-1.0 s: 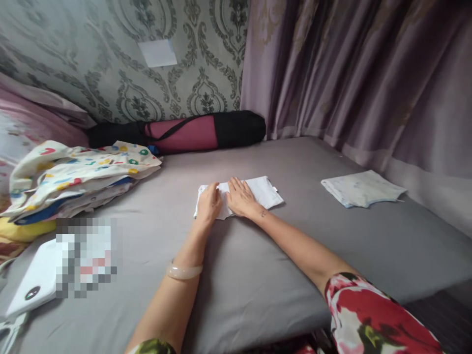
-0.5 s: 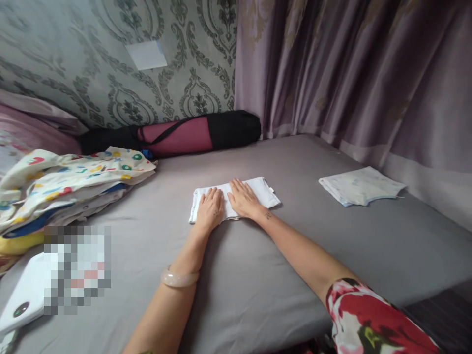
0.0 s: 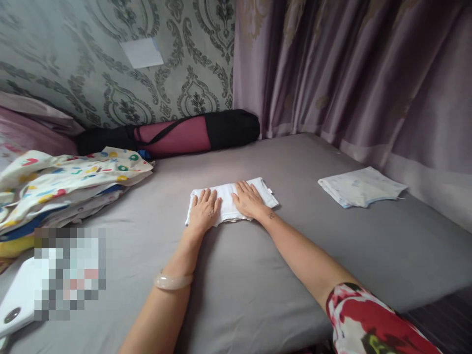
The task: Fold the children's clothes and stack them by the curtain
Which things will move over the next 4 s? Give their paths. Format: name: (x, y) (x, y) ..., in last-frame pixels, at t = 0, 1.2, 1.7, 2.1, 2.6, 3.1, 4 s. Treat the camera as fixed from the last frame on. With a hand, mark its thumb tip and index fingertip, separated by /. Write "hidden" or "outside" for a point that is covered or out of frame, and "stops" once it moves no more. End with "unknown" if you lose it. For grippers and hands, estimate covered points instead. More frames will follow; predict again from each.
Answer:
white folded children's garment: (231, 202) (227, 203) (227, 203) (279, 200) (358, 180) (360, 180) (349, 185)
right hand: (233, 194)/(236, 184) (259, 190)/(263, 184) (262, 198)/(261, 181) (314, 189)/(302, 183) (401, 176)/(386, 163) (407, 168)/(386, 160) (386, 175)/(381, 174)

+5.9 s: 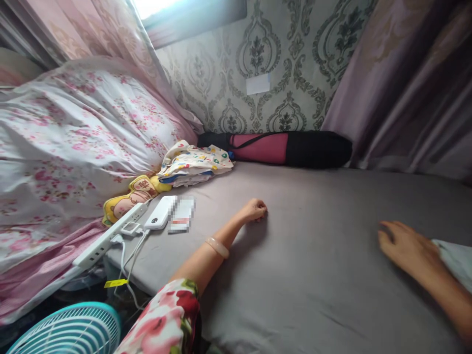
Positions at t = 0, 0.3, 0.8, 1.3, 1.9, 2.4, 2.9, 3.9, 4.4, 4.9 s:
child's shirt with colorful letter print: (196, 160) (196, 160) (196, 160) (201, 156) (232, 158) (292, 178) (319, 203) (321, 223) (321, 221) (309, 216)
left hand: (265, 210)/(268, 213) (235, 190)/(238, 192) (187, 171)/(187, 170) (189, 162)/(190, 157) (229, 131)/(226, 122) (287, 153)/(285, 132) (271, 157)/(270, 160) (289, 210)/(284, 194) (279, 207)/(282, 201) (268, 184)/(273, 185)
right hand: (381, 232)/(375, 218) (300, 225)/(293, 216) (270, 228)/(269, 218) (271, 227)/(268, 217) (272, 225)/(271, 213) (298, 205)/(308, 190) (354, 185)/(345, 179) (335, 199)/(326, 201) (336, 196)/(334, 201) (342, 197)/(341, 203)

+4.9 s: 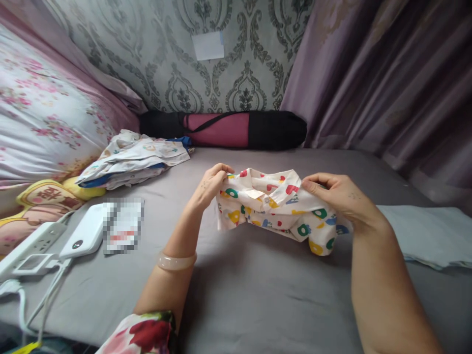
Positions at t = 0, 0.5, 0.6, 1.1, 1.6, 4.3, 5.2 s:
child's shirt with colorful letter print: (271, 206) (273, 210) (270, 209) (266, 204) (265, 205) outside (255, 247)
left hand: (228, 175)/(234, 175) (243, 184)/(241, 184) (241, 181)/(239, 180) (218, 156)/(217, 156) (192, 126)/(192, 132) unknown
right hand: (301, 183)/(300, 187) (295, 190)/(291, 185) (294, 191)/(290, 187) (301, 157)/(295, 158) (317, 103)/(314, 113) unknown

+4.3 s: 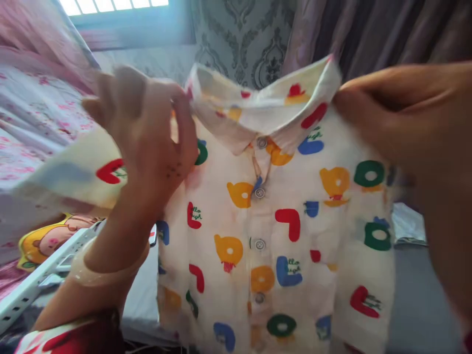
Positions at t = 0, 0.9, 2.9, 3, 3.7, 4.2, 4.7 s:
child's shirt with colorful letter print: hidden (255, 239) (255, 218) stops
left hand: (191, 119)/(191, 118) (230, 188)/(234, 188) (217, 183)/(210, 189) (214, 185)/(208, 189) (205, 187)/(204, 189) (206, 190)/(206, 190) (205, 190)/(203, 187)
right hand: (343, 98)/(325, 103) (271, 188)/(273, 191) (288, 187)/(294, 189) (289, 188)/(292, 189) (295, 189)/(298, 188) (300, 191)/(299, 192) (302, 192)/(303, 192)

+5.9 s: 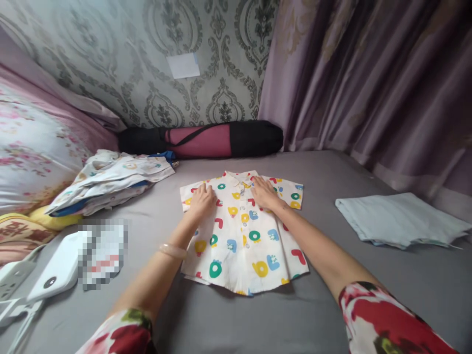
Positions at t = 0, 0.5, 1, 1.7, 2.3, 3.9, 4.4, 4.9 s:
left hand: (215, 196)/(212, 190) (189, 245)/(182, 249) (194, 255)/(183, 264) unknown
right hand: (253, 187)/(254, 178) (270, 189)/(267, 190) (295, 246)/(300, 252) (298, 250)/(291, 238) (282, 224)/(275, 222) (257, 307)/(239, 280) (258, 308)/(239, 280) unknown

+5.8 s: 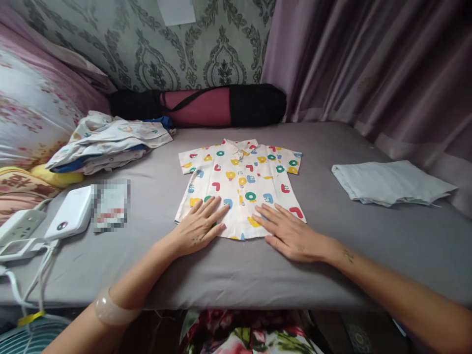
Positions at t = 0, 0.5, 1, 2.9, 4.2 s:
child's shirt with colorful letter print: (240, 187) (240, 187) (243, 184) (240, 188) (230, 188)
left hand: (223, 227)/(228, 207) (244, 227)/(251, 212) (266, 198)/(262, 204) (248, 144)/(245, 145) (273, 224)/(279, 219)
right hand: (267, 239)/(252, 217) (267, 192)/(258, 183) (292, 189)/(296, 201) (279, 223)/(271, 229) (262, 174)/(258, 164)

